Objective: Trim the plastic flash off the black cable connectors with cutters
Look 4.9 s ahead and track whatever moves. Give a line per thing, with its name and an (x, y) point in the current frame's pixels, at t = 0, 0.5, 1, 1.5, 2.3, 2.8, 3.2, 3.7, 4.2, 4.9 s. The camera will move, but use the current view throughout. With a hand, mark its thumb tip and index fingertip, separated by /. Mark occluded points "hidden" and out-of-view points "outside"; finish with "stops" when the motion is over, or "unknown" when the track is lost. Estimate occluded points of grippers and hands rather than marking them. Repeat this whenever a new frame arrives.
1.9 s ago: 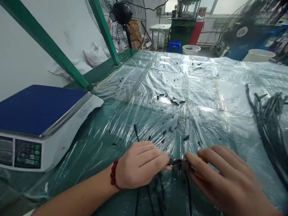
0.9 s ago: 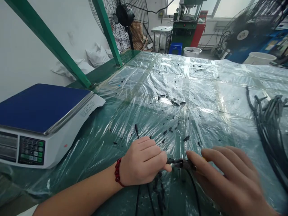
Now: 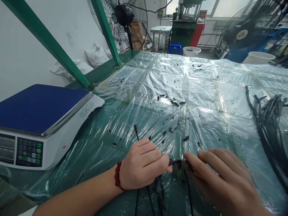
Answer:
yellow-handled cutters: (189, 166) (188, 167) (188, 168) (192, 164) (192, 176) (190, 182) stops
black cable with connector: (185, 175) (186, 174) (189, 175) (186, 172) (180, 189) (179, 194) (180, 194) stops
left hand: (174, 168)/(168, 164) (170, 165)/(164, 172) (169, 170)/(164, 180) (171, 168)/(168, 166) (178, 185)/(171, 184) (176, 185)/(169, 186) (177, 184)/(170, 186) (179, 183)/(170, 184) (180, 183)/(170, 184) (181, 186)/(170, 187)
right hand: (192, 162)/(187, 158) (197, 165)/(190, 160) (197, 166)/(190, 162) (196, 161)/(192, 153) (207, 174)/(192, 167) (201, 176)/(189, 170) (203, 173)/(190, 171) (200, 172)/(187, 169) stops

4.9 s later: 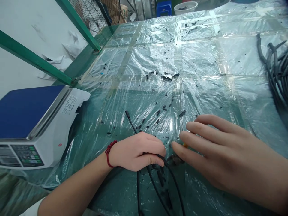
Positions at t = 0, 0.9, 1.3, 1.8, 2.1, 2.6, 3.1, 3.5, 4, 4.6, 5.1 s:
yellow-handled cutters: (178, 160) (180, 160) (181, 160) (181, 152) (180, 150) (179, 151) (179, 151) (180, 153) (181, 156) stops
black cable with connector: (171, 172) (172, 172) (172, 172) (171, 166) (170, 163) (171, 163) (171, 164) (171, 166) stops
left hand: (168, 165)/(160, 166) (170, 167)/(164, 165) (169, 169)/(162, 164) (166, 154)/(167, 155) (163, 151)/(165, 149) (162, 150)/(164, 149) (163, 152)/(162, 150) (163, 152)/(161, 151) (166, 156)/(162, 153) stops
right hand: (187, 149)/(176, 148) (189, 150)/(179, 148) (189, 151)/(185, 151) (192, 145)/(182, 143) (192, 143)/(182, 141) (196, 142)/(180, 139) (194, 145)/(180, 140) (195, 147)/(177, 142) (195, 150)/(181, 145) (195, 151)/(183, 148) (198, 151)/(187, 150)

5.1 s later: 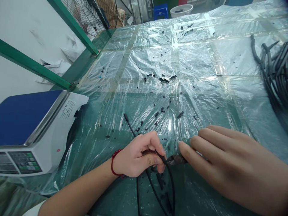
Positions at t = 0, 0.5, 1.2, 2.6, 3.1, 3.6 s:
yellow-handled cutters: (180, 159) (186, 147) (180, 153) hidden (178, 152) (175, 165)
black cable with connector: (170, 170) (174, 160) (174, 163) hidden (199, 185) (187, 183)
left hand: (163, 158)/(161, 156) (149, 146)/(159, 147) (152, 158)/(157, 154) unknown
right hand: (196, 153)/(185, 152) (188, 145)/(182, 140) (182, 150)/(176, 140) unknown

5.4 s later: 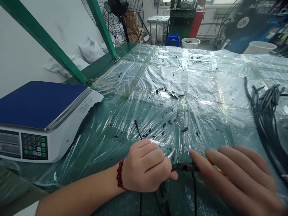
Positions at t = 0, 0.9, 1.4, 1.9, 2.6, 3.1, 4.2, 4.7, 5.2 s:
left hand: (182, 176)/(167, 171) (181, 171)/(170, 162) (180, 175)/(166, 173) (181, 177)/(166, 175) (181, 174)/(170, 165) (181, 178)/(165, 178) (175, 166)/(179, 162) (175, 168)/(179, 163) (178, 173)/(173, 168)
right hand: (208, 169)/(196, 160) (199, 161)/(193, 156) (205, 175)/(193, 163) (204, 170)/(196, 162) (198, 162)/(191, 158) (204, 172)/(192, 164) (197, 162)/(191, 155) (197, 163)/(189, 159) unknown

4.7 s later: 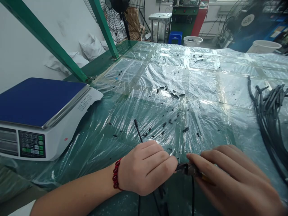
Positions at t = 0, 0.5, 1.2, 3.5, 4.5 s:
yellow-handled cutters: (195, 171) (195, 170) (196, 169) (191, 169) (188, 175)
black cable with connector: (193, 179) (194, 182) (192, 178) (191, 178) (182, 179)
left hand: (175, 171)/(180, 166) (179, 176)/(173, 170) (173, 163)/(177, 161) (174, 170)/(166, 179) (182, 163)/(185, 162)

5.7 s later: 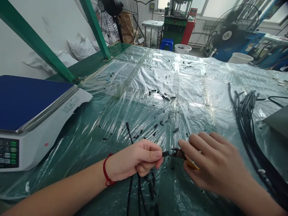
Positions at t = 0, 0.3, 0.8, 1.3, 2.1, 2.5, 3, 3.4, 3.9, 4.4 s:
yellow-handled cutters: (186, 159) (187, 161) (182, 161) (182, 162) (183, 169) (188, 168) (185, 170) (186, 170) (186, 170) (189, 172)
black cable with connector: (164, 154) (166, 156) (165, 158) (163, 155) (161, 160) (164, 166) (161, 159) (161, 159) (161, 160) (162, 162)
left hand: (167, 154)/(156, 168) (168, 156)/(158, 169) (167, 161)/(155, 171) (164, 155)/(158, 164) (162, 162)/(154, 171) (165, 166)/(166, 172) (164, 162)/(159, 168) (165, 162)/(159, 170) (164, 162)/(159, 169) (167, 168)/(163, 170)
right hand: (190, 155)/(183, 150) (188, 158)/(179, 150) (187, 160)/(182, 157) (184, 165)/(176, 158) (186, 176)/(187, 177) (188, 183)/(178, 179) (186, 176)/(178, 169) (187, 175)/(183, 172) (187, 176)/(180, 174) (188, 189)/(188, 185)

